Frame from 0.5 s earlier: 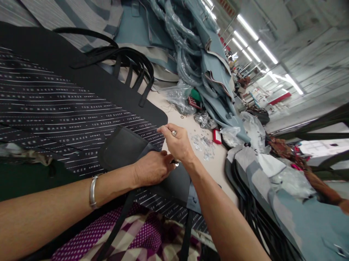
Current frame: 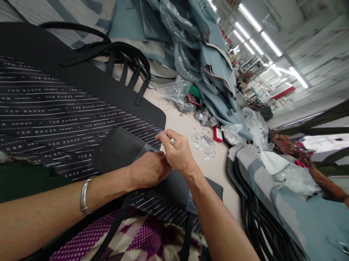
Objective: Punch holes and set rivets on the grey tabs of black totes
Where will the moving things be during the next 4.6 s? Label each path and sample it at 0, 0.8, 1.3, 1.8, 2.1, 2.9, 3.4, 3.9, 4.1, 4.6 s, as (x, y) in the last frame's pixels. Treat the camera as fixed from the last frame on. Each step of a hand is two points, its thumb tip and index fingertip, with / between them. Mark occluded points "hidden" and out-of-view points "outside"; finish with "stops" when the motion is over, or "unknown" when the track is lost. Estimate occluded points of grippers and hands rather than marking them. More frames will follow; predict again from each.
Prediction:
black tote panel with striped lining: (158, 185) (149, 174) (206, 168) (270, 197) (266, 193) stops
black tote panel with striped lining: (68, 102) (68, 102) (68, 102) (68, 102) (68, 102) (71, 122) (68, 118) (111, 159) (141, 193) (133, 215)
white-handled hand tool: (173, 147) hidden hidden hidden (237, 245) hidden hidden (238, 231) (209, 207) (191, 206)
left hand: (166, 169)/(168, 168) (166, 161)/(171, 162) unknown
right hand: (163, 133)/(157, 140) outside/(170, 229) outside/(326, 239) (315, 252)/(306, 249) (217, 221)/(208, 208) unknown

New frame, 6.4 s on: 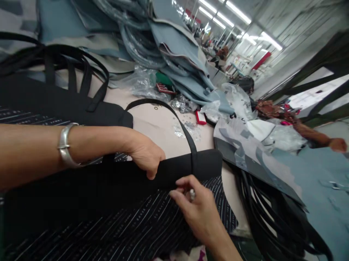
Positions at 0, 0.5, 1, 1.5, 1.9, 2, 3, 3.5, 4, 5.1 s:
black tote panel with striped lining: (125, 203) (142, 182) (140, 196) (145, 184) (151, 182) (150, 182) (132, 195) (133, 194) (134, 197) (130, 195)
white-handled hand tool: (192, 194) hidden hidden hidden hidden hidden (168, 158) (188, 160) (175, 161) (163, 157)
small silver washer: hidden hidden hidden hidden (182, 136) (181, 136) (156, 166) stops
right hand: (175, 190)/(176, 187) (200, 185)/(188, 181) (198, 211)/(182, 193) (194, 146)/(191, 144) (185, 139)/(182, 140) (185, 139)/(182, 141) (162, 167)/(157, 169) (177, 137)/(173, 142) (197, 138)/(193, 144) (176, 144)/(165, 153)

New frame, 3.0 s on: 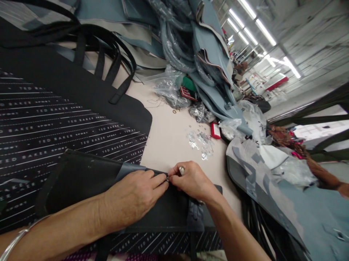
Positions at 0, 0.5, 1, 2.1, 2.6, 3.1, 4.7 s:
black tote panel with striped lining: (139, 207) (140, 203) (140, 208) (135, 209) (144, 205) (147, 203) (281, 202)
white-handled hand tool: (182, 171) (215, 187) (192, 178) (192, 179) (181, 171) (172, 170) outside
left hand: (157, 192)/(166, 188) (157, 191)/(168, 185) (157, 191)/(167, 187) (156, 191)/(164, 190) (157, 191)/(161, 192) (156, 190)/(162, 191) (155, 231)/(178, 181)
right hand: (174, 180)/(168, 181) (205, 157)/(197, 160) (221, 160)/(214, 163) (209, 167)/(196, 176) (169, 149)/(158, 161) (162, 151)/(154, 164) outside/(317, 255)

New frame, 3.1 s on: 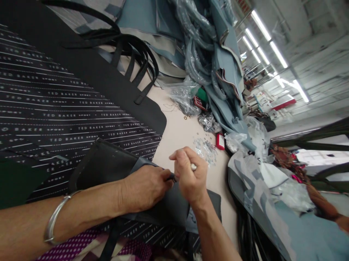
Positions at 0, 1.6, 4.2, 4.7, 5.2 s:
black tote panel with striped lining: (150, 199) (273, 217) (272, 224) stops
black tote panel with striped lining: (71, 102) (71, 102) (94, 134) (139, 201) (127, 214)
white-handled hand tool: (188, 170) outside hidden (207, 220) (192, 213)
left hand: (163, 188)/(168, 189) (170, 218)/(193, 179) (145, 100)/(143, 90) (190, 174)/(181, 165) (181, 187)/(175, 184)
right hand: (182, 152)/(172, 163) outside unknown

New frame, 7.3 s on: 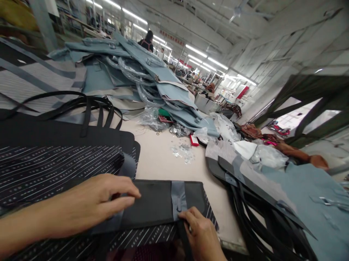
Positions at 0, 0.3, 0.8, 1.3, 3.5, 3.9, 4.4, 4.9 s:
black tote panel with striped lining: (136, 210) (138, 203) (145, 195) hidden hidden (136, 209) (137, 208) (138, 210)
white-handled hand tool: (205, 193) (203, 194) hidden hidden (164, 173) (160, 172) (142, 165) (135, 173)
small silver washer: hidden hidden (176, 157) (173, 157) hidden (151, 182) (149, 182) hidden
left hand: (133, 199)/(139, 201) (145, 186)/(155, 183) (142, 189)/(154, 188) unknown
right hand: (188, 223)/(177, 219) (194, 193)/(187, 191) (178, 157)/(177, 159) (176, 161)/(172, 162) (179, 153)/(175, 156) (151, 168)/(145, 177) (131, 153)/(128, 163) (122, 166)/(121, 176)

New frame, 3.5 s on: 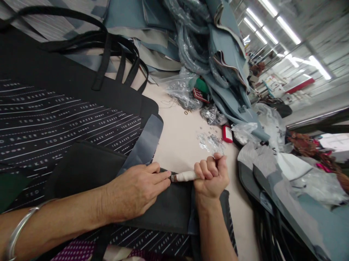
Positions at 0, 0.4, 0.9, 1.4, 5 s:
black tote panel with striped lining: hidden (144, 198) (153, 188) (152, 194) (296, 220)
black tote panel with striped lining: (60, 116) (60, 116) (60, 116) (60, 116) (87, 180)
white-handled hand tool: (192, 175) (201, 189) (173, 166) (157, 173) outside
right hand: (224, 155)/(216, 158) (186, 176)/(173, 185) (159, 139)/(149, 151) (140, 155)/(136, 168) (223, 252)/(212, 246)

